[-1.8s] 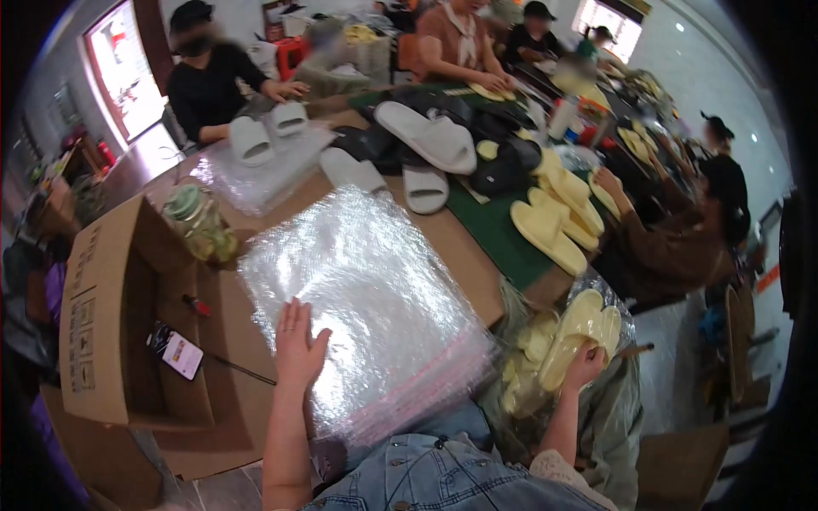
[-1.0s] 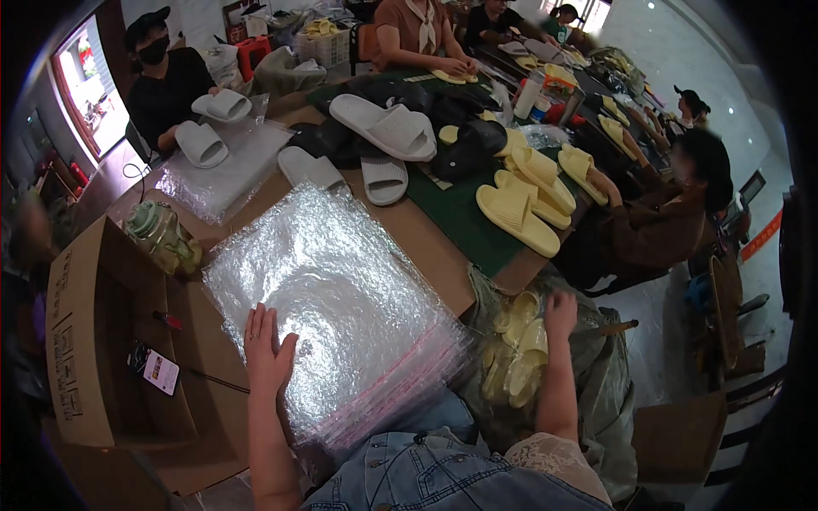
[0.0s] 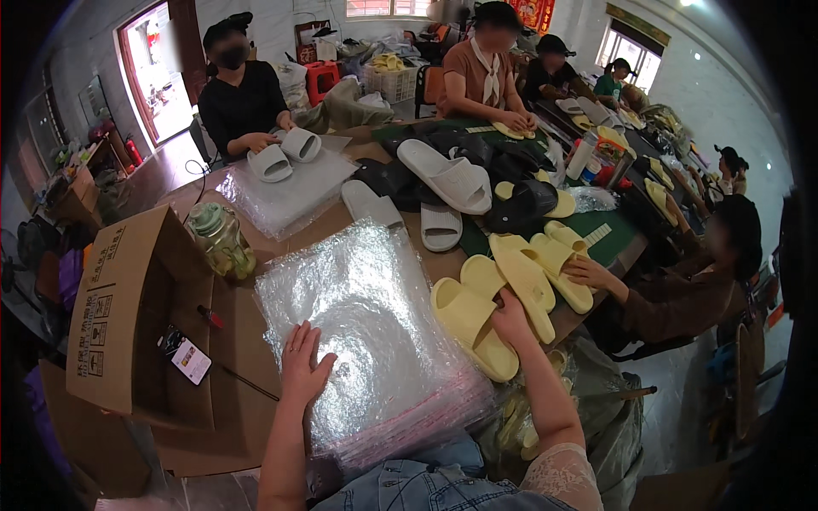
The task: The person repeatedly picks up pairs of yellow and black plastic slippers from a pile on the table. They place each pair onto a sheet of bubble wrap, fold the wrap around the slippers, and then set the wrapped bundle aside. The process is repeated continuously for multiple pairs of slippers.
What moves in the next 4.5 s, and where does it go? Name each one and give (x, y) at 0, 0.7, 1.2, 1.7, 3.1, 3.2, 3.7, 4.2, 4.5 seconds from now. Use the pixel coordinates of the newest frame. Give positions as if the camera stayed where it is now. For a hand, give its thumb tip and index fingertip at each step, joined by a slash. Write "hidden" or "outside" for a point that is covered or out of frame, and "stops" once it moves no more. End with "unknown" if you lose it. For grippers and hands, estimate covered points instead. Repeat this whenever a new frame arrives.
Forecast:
pair of yellow slippers: (481, 319) (495, 309) (490, 303) (450, 310) (498, 378) (501, 387) (442, 426) (401, 388) (366, 344)
left hand: (331, 357)/(315, 331) (333, 356)/(317, 330) (335, 355)/(318, 330) (335, 356)/(319, 330) (378, 406)/(372, 367) (380, 412)/(375, 372) (369, 367)/(368, 347) (413, 391)/(414, 361) (419, 415)/(424, 376)
right hand: (487, 311)/(489, 295) (496, 310)/(529, 277) (501, 306)/(506, 297) (463, 310)/(471, 306) (507, 367)/(498, 356) (507, 373)/(498, 362) (456, 415)/(445, 401) (418, 395)/(425, 384) (374, 350)/(383, 342)

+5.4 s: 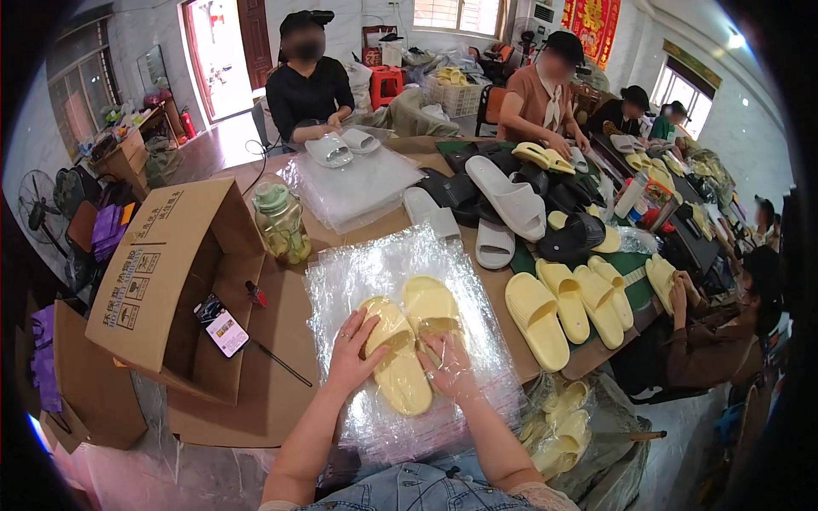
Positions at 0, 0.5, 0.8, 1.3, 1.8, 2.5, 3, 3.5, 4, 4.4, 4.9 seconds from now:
pair of yellow slippers: (417, 345) (415, 342) (414, 343) (415, 344) (415, 343) (414, 347) (409, 347) (442, 383) (485, 381) (579, 429) (576, 432)
clear plastic bag: (413, 342) (411, 341) (410, 341) (411, 340) (411, 341) (407, 347) (407, 346) (439, 382) (481, 382) (576, 431) (573, 434)
right hand: (420, 357)/(424, 336) (425, 354)/(427, 337) (426, 353)/(428, 338) (428, 352)/(428, 339) (429, 353)/(429, 341) (442, 403)/(445, 397) (406, 337)/(422, 339) (446, 384)/(462, 380) (481, 392)/(489, 391) (588, 427)/(590, 432) (596, 414)/(601, 417)

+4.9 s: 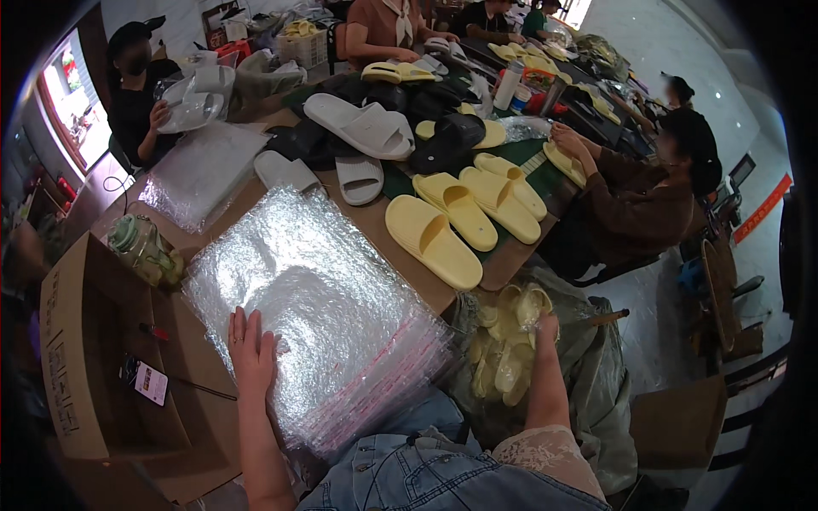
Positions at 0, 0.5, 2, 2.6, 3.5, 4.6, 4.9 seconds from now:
pair of yellow slippers: (524, 335) (496, 351) stops
pair of yellow slippers: (444, 226) (438, 225) (396, 380) (316, 328) (309, 321) stops
clear plastic bag: (521, 337) (496, 351) stops
clear plastic bag: (317, 317) (317, 317) (274, 325) (260, 341) (284, 325) stops
left hand: (265, 337)/(254, 315) (270, 337)/(255, 318) (315, 344)/(313, 323) (358, 390)/(360, 361) (284, 342)/(257, 309) stops
right hand: (538, 307)/(544, 308) (437, 223)/(444, 202) (411, 373)/(405, 363) (324, 338)/(327, 326) (321, 340)/(322, 316) stops

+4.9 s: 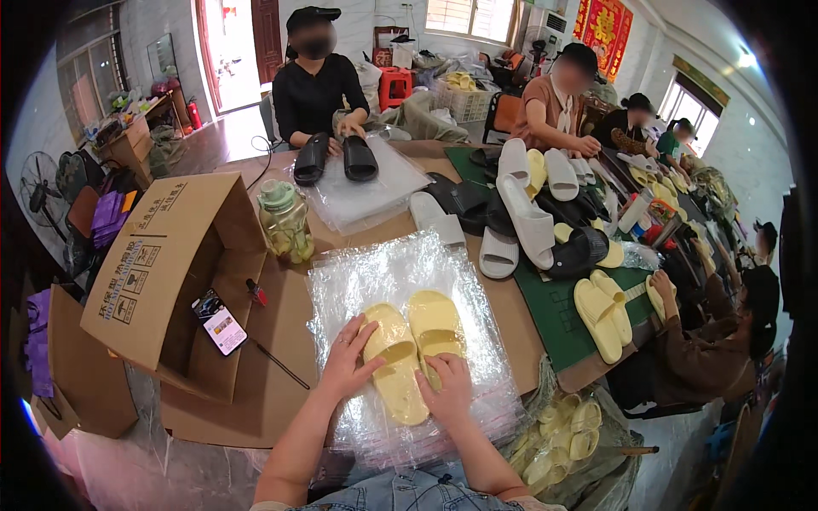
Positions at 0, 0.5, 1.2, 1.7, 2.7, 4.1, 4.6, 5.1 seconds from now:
pair of yellow slippers: (417, 354) (417, 355) (417, 355) (417, 356) (417, 356) (452, 400) (597, 442) (565, 443)
clear plastic bag: (412, 350) (412, 351) (412, 352) (411, 351) (412, 352) (449, 394) (591, 445) (559, 446)
right hand: (420, 376)/(429, 359) (420, 375)/(429, 359) (420, 376)/(429, 359) (421, 375)/(430, 359) (425, 381)/(429, 368) (456, 403)/(466, 401) (597, 439)/(598, 435) (569, 434)/(575, 438)

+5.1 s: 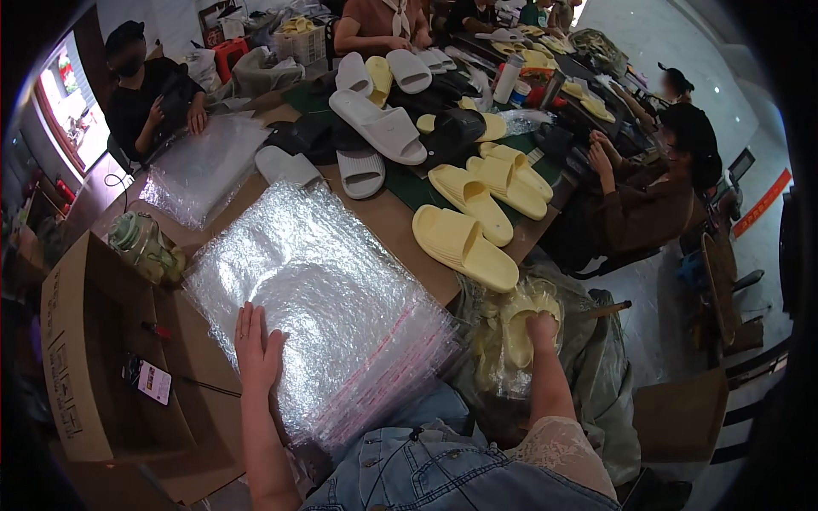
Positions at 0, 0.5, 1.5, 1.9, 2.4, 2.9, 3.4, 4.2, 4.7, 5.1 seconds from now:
pair of yellow slippers: (524, 332) (500, 335) stops
pair of yellow slippers: (468, 227) (468, 227) (447, 206) (452, 261) (470, 296) (399, 367) (330, 346) (311, 318) stops
clear plastic bag: (519, 337) (500, 342) (492, 340) stops
clear plastic bag: (320, 313) (320, 313) (320, 313) (320, 313) (320, 313) (304, 306) (304, 309) (316, 310) stops
left hand: (274, 334)/(258, 310) (277, 336)/(258, 312) (285, 332)/(265, 310) (294, 337)/(272, 313) (335, 366)/(322, 339) (323, 341)/(320, 315) (356, 376)/(353, 339) (293, 338)/(265, 307) stops
right hand: (528, 317)/(536, 318) (490, 329)/(501, 330) (447, 204)/(457, 187) (459, 261)/(470, 259) (482, 293)/(484, 273) (413, 363)/(418, 347) (342, 347)/(345, 335) (306, 314)/(318, 301) stops

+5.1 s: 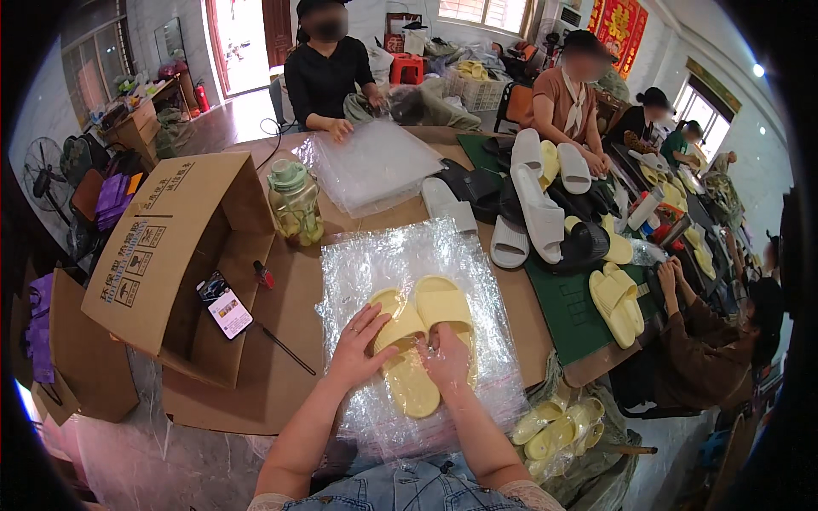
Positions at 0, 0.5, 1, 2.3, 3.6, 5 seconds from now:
pair of yellow slippers: (423, 344) (424, 343) (427, 343) (431, 351) (563, 438) (561, 442)
pair of yellow slippers: (617, 304) (617, 304) (617, 304) (617, 304) (617, 304) (557, 368)
clear plastic bag: (419, 340) (420, 340) (420, 338) (426, 344) (558, 442) (561, 442)
left hand: (392, 351)/(388, 316) (395, 350)/(387, 316) (395, 349)/(387, 317) (378, 337)/(372, 308) (371, 342)/(363, 311) (422, 402)/(423, 364)
right hand: (419, 338)/(433, 335) (419, 341)/(432, 333) (445, 431)/(440, 424) (433, 350)/(447, 357) (571, 448)/(569, 455) (571, 358)/(576, 364)

